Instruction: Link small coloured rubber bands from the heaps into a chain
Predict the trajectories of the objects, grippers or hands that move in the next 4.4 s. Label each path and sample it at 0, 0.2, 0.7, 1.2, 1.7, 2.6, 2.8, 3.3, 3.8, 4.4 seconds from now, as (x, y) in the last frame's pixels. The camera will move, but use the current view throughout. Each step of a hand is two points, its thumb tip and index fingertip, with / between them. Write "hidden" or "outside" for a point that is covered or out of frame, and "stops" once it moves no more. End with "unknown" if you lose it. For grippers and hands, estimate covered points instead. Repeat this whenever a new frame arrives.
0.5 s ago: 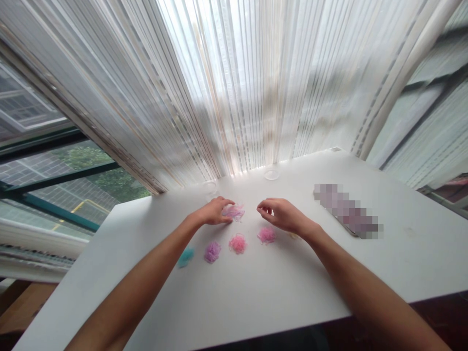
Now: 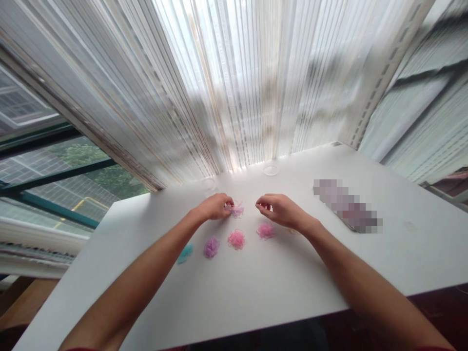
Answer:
bunch of mixed pastel rubber bands: (230, 208) (229, 207) (227, 204) (226, 203) (226, 203) (225, 203) (226, 202) (238, 259) (244, 278) (241, 278)
left hand: (228, 212)/(233, 209) (227, 209)/(232, 208) (228, 204)/(230, 204) (228, 203)/(230, 202) (228, 204)/(230, 204) (226, 203)/(228, 203) (226, 205)/(229, 204) (233, 257)/(236, 262) (238, 279)/(241, 275) (239, 284)/(241, 268)

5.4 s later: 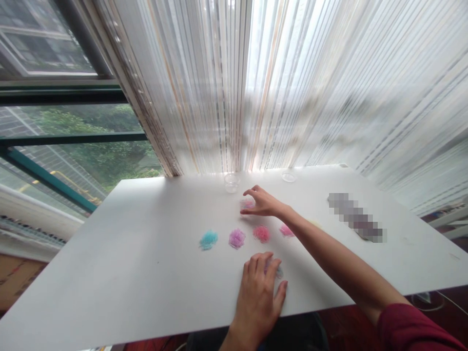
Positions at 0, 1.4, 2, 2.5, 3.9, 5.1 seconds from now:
left hand: (279, 281)/(282, 264) (277, 281)/(282, 266) (277, 280)/(282, 266) (273, 275)/(278, 262) (260, 273)/(265, 274) (259, 271)/(264, 269)
right hand: (242, 214)/(241, 198) (247, 206)/(244, 205) (247, 213)/(243, 207) (264, 212)/(260, 210) (272, 272)/(264, 267) (272, 270)/(266, 265)

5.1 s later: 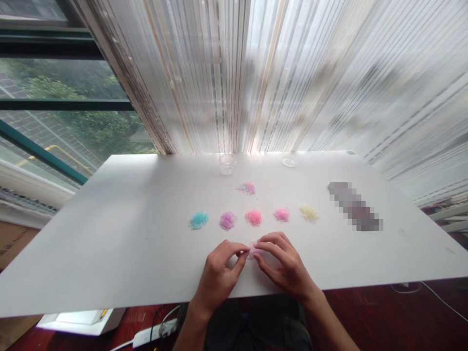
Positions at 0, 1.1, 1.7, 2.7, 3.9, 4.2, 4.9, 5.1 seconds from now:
right hand: (259, 253)/(253, 247) (264, 249)/(260, 248) (264, 251)/(261, 250) (310, 214)/(308, 214) (265, 250)/(260, 248) (264, 250)/(260, 247) (265, 251)/(261, 246) (265, 250)/(261, 243)

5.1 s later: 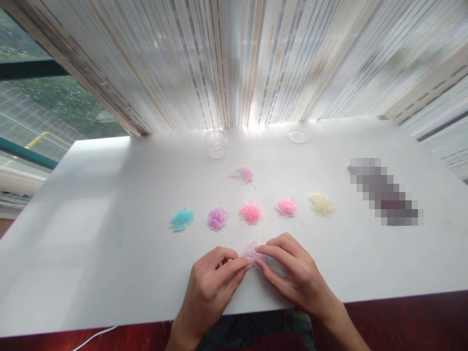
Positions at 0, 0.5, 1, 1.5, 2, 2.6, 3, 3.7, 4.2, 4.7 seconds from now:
left hand: (243, 266)/(251, 260) (243, 268)/(252, 262) (246, 267)/(249, 254) (242, 267)/(250, 264) (237, 260)/(242, 256) (241, 264)/(246, 260) (242, 266)/(247, 261) (250, 267)/(255, 265) (250, 270)/(256, 269) (253, 270)/(258, 268)
right hand: (262, 260)/(256, 252) (263, 260)/(257, 258) (265, 264)/(258, 263) (264, 268)/(259, 269) (265, 262)/(260, 263) (264, 263)/(257, 255) (265, 264)/(259, 262) (264, 267)/(259, 266) stops

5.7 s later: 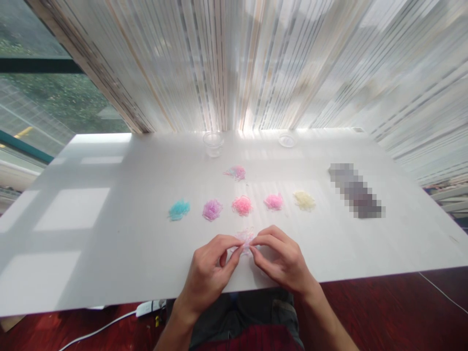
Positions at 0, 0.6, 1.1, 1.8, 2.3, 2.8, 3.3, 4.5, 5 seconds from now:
left hand: (239, 251)/(244, 247) (238, 252)/(243, 249) (236, 251)/(242, 249) (232, 248)/(238, 242) (235, 242)/(238, 236) (236, 244)/(241, 241) (236, 247)/(242, 245) stops
right hand: (254, 248)/(250, 246) (275, 242)/(272, 244) (320, 207)/(318, 208) (298, 226)/(294, 225) (252, 243)/(246, 239) (250, 245)/(245, 240) (251, 246)/(245, 242) (255, 239)/(249, 238) (252, 246)/(245, 243)

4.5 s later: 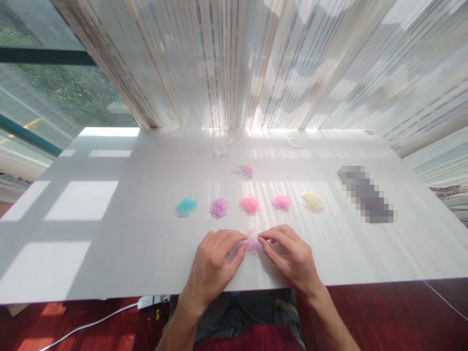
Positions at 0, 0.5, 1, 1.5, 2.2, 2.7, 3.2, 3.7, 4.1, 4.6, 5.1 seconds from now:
turquoise rubber band: hidden hidden hidden hidden hidden hidden (249, 242) (182, 212) (176, 206) (179, 220) (178, 218)
left hand: (244, 243)/(248, 241) (247, 246)/(250, 243) (245, 246)/(248, 243) (246, 246)/(248, 244) (246, 247)/(249, 243) (245, 245)/(248, 244) (245, 245)/(248, 243) (178, 216)/(181, 214) (171, 211)/(175, 208) (178, 228)/(178, 221) (171, 221)/(173, 221)

